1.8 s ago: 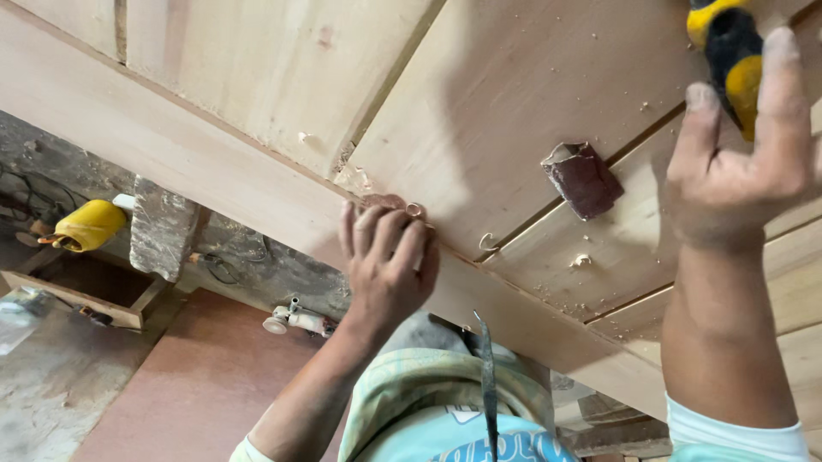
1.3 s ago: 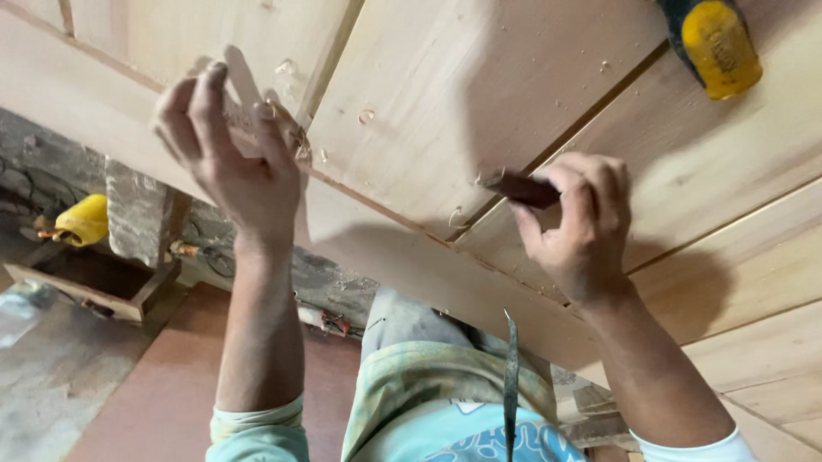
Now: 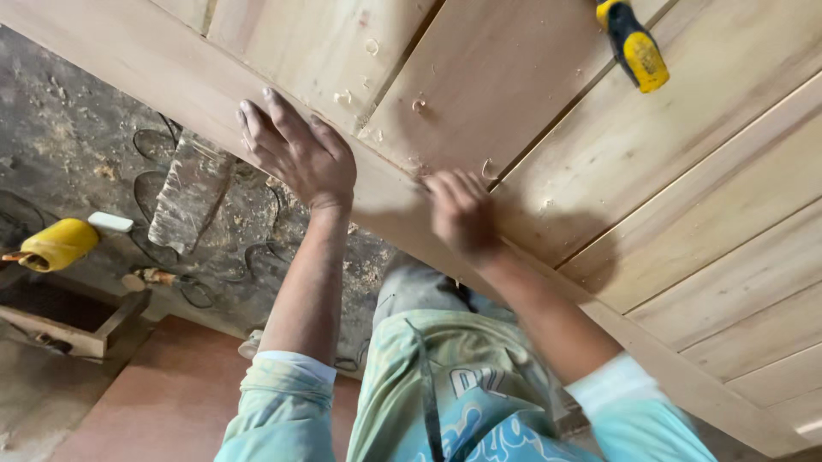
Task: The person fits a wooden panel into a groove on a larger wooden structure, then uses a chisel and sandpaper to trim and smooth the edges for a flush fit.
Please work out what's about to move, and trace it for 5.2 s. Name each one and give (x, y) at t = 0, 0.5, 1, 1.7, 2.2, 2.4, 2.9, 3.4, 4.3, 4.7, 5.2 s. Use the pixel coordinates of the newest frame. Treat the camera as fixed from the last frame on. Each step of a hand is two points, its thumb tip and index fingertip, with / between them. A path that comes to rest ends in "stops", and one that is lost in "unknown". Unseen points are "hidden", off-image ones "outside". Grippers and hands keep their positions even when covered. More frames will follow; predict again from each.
folded dark red sandpaper: (428, 187) (437, 198) (426, 198) (378, 160) (415, 184) (372, 159) (338, 132) (359, 151) (426, 197) (417, 195) (404, 188)
right hand: (438, 190)/(434, 185) (436, 196)/(434, 193) (415, 184)/(412, 181) (381, 164)/(380, 157) (413, 178)/(414, 171) (386, 155)/(381, 150) (360, 145)/(355, 139) (378, 165)/(364, 152) (433, 198)/(422, 185) (426, 197)/(417, 185) (411, 191)/(404, 177)

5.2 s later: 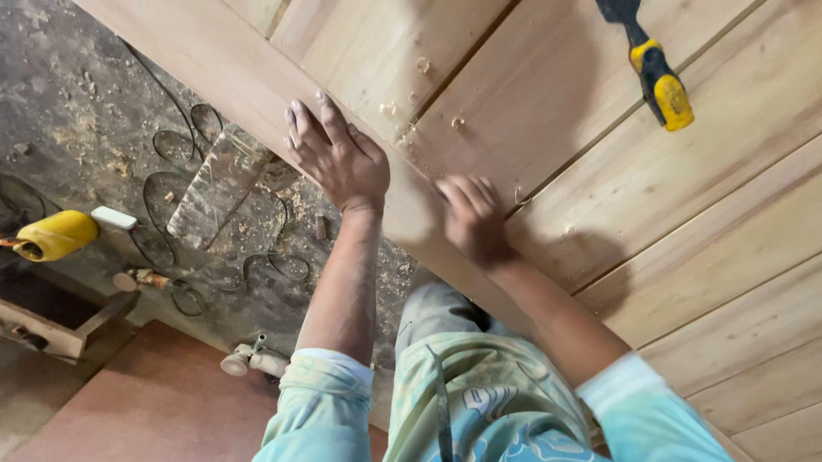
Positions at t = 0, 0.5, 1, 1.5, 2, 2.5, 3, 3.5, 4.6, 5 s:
folded dark red sandpaper: (442, 193) (440, 190) (435, 186) (491, 235) (474, 216) (459, 196) (496, 235) (475, 217) (442, 180) (446, 182)
left hand: (347, 123)/(317, 86) (345, 122)/(313, 87) (344, 124)/(313, 89) (346, 122)/(317, 86) (347, 122)/(316, 84) (346, 117)/(318, 83) (345, 120)/(316, 86) (340, 123)/(307, 89) (334, 124)/(294, 90) (324, 117)/(290, 83)
right hand: (448, 197)/(443, 182) (441, 181)/(435, 172) (436, 179)/(429, 171) (488, 231)/(486, 221) (485, 231)/(481, 222) (480, 220)/(475, 212) (496, 231)/(490, 221) (481, 206)/(471, 199) (434, 179)/(445, 173) (429, 178)/(452, 177)

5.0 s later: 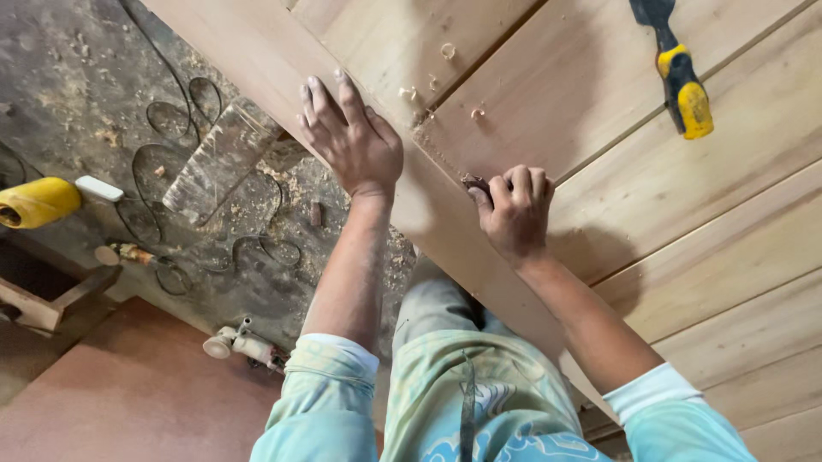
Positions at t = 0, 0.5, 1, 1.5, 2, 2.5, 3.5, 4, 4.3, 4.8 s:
folded dark red sandpaper: (477, 186) (461, 176) (465, 172) (458, 177) (448, 174) (473, 192) (449, 164) (457, 188) (392, 102) (363, 85)
left hand: (366, 106)/(338, 67) (362, 102)/(333, 61) (363, 101)/(334, 64) (353, 100)/(323, 59) (350, 98)/(317, 56) (354, 92)/(324, 47) (353, 89)/(324, 44) (353, 87)/(325, 41) (350, 91)/(331, 49) (350, 84)/(321, 53)
right hand: (460, 180)/(483, 182) (449, 168)/(467, 172) (457, 176)/(475, 185) (452, 180)/(467, 189) (441, 172)/(454, 172) (467, 193)/(482, 201) (448, 180)/(463, 186) (458, 192)/(457, 175) (402, 126)/(397, 110) (382, 92)/(378, 82)

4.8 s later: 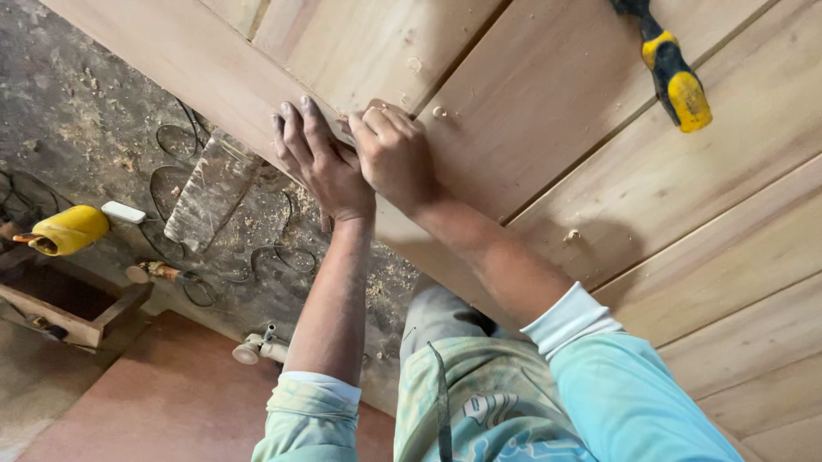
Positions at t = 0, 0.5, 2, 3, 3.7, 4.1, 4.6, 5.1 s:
folded dark red sandpaper: (348, 126) (268, 30) (377, 151) (430, 217) (502, 267) (452, 233) (633, 117) (665, 119)
left hand: (335, 124)/(303, 97) (330, 132)/(312, 103) (334, 126)/(319, 107) (311, 136)/(296, 118) (455, 239)/(461, 220) (401, 147)/(407, 131) (449, 224)/(449, 206) (474, 237)/(467, 225)
right hand: (368, 130)/(363, 120) (262, 27)/(286, 27) (396, 163)/(401, 164) (455, 237)/(456, 232) (516, 272)/(512, 263) (461, 251)/(472, 242) (630, 72)/(647, 68) (651, 76)/(654, 68)

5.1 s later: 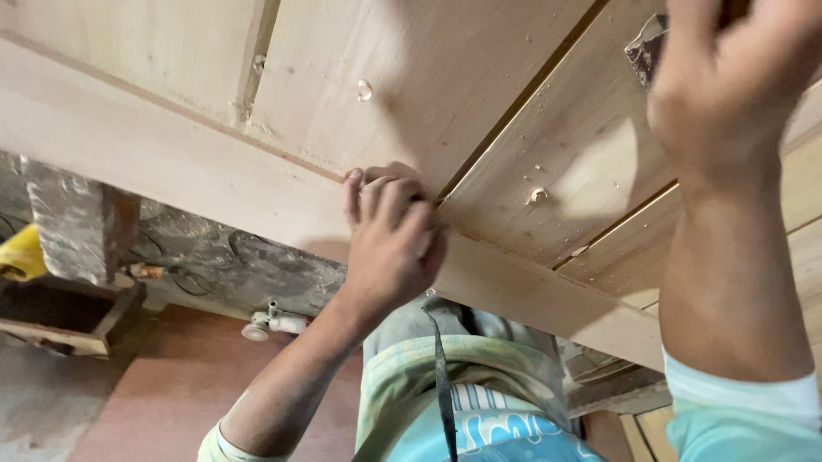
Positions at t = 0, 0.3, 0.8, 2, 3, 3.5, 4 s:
chisel with yellow and black handle: hidden (608, 218) (550, 269) (547, 266) (543, 271) (548, 273) (526, 263)
left hand: (441, 230)/(430, 218) (442, 263)/(437, 252) (573, 285)/(565, 250) (552, 281)/(552, 242) (542, 279)/(546, 245) (542, 279)/(547, 248) (525, 271)/(527, 240)
right hand: outside (606, 229)/(608, 193) (584, 289)/(563, 258) (570, 284)/(558, 255) (562, 284)/(551, 259) (562, 279)/(547, 253) (543, 278)/(530, 247)

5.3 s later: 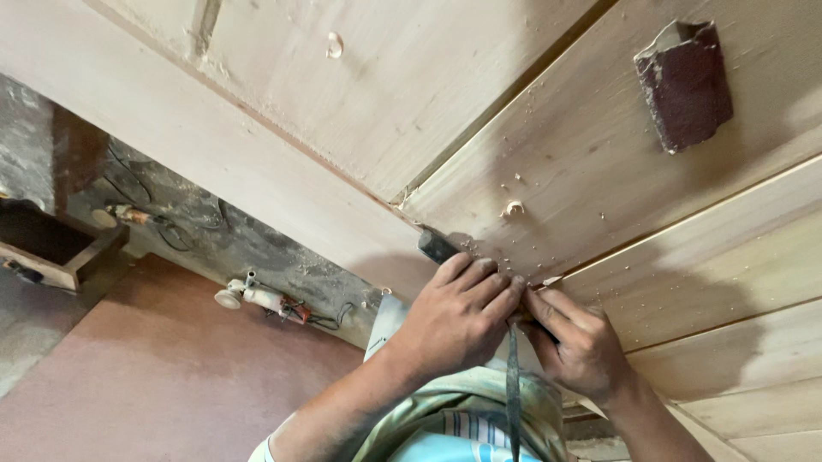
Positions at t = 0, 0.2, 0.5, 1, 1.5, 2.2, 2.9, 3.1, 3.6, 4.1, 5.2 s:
chisel with yellow and black handle: (514, 308) (500, 299) (496, 294) (494, 296) (491, 294) (486, 287) (560, 291) (555, 293) (561, 332) (582, 354) (579, 355)
left hand: (497, 312)/(513, 273) (498, 306)/(508, 270) (498, 306)/(503, 272) (488, 305)/(498, 272) (488, 301)/(495, 265) (476, 297)/(487, 262) (413, 204)/(413, 192) (390, 195)/(388, 185) (407, 247)/(419, 236) (575, 364)/(578, 340) (570, 359)/(573, 350)
right hand: (528, 314)/(520, 281) (524, 314)/(514, 282) (521, 308)/(508, 275) (515, 311)/(506, 275) (506, 306)/(495, 272) (505, 301)/(492, 269) (557, 304)/(566, 266) (552, 307)/(559, 269) (560, 347)/(562, 309) (589, 363)/(588, 333) (586, 363)/(590, 340)

